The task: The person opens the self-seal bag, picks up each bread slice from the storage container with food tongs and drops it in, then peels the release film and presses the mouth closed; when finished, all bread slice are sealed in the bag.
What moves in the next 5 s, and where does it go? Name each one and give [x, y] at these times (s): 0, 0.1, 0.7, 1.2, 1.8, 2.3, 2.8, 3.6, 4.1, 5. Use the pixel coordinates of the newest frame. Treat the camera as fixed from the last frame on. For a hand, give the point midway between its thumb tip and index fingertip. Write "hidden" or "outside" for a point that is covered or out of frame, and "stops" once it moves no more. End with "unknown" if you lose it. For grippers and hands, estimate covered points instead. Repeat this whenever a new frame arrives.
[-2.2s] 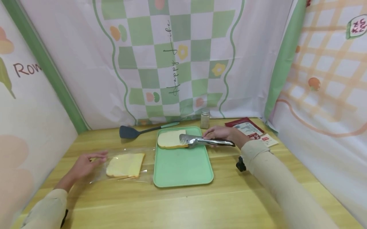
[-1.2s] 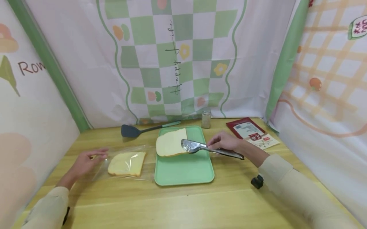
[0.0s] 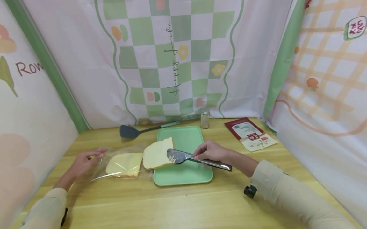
metal food tongs: [198, 160] [197, 160] [194, 163] [197, 165] [197, 165] [192, 169] [190, 169] [186, 171] [185, 173] [185, 174]
bread slice: [158, 154] [156, 155] [153, 155] [156, 159] [156, 155] [150, 159] [151, 160] [146, 161] stops
left hand: [112, 155] [112, 156] [115, 158] [114, 158] [113, 157] [113, 157] [112, 156] [117, 157] [129, 162] [131, 155]
right hand: [202, 158] [202, 158] [198, 161] [200, 163] [200, 163] [195, 166] [193, 166] [189, 168] [188, 169] [188, 171]

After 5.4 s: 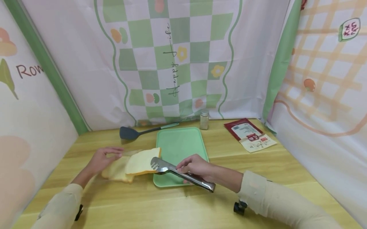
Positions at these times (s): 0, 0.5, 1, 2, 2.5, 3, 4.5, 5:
metal food tongs: [182, 174] [182, 176] [176, 177] [168, 174] [166, 174] [162, 175] [153, 177] [154, 174]
bread slice: [143, 162] [143, 164] [139, 163] [131, 163] [127, 162] [125, 164] stops
bread slice: [118, 170] [117, 170] [116, 170] [120, 177] stops
right hand: [184, 171] [184, 172] [179, 172] [171, 170] [169, 171] [166, 172] [157, 173] [158, 170]

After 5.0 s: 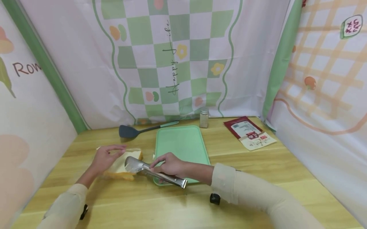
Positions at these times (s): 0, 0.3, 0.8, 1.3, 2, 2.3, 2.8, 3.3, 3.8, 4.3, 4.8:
metal food tongs: [154, 173] [164, 170] [193, 166] [222, 154] [236, 149] [236, 148] [236, 147] [235, 143] [236, 141] stops
left hand: [133, 150] [133, 150] [133, 151] [132, 151] [134, 158] [136, 159] [130, 159] [133, 160] [136, 159] stops
right hand: [158, 169] [167, 167] [198, 164] [228, 149] [241, 146] [241, 146] [242, 147] [243, 144] [241, 139] [202, 133] [173, 141]

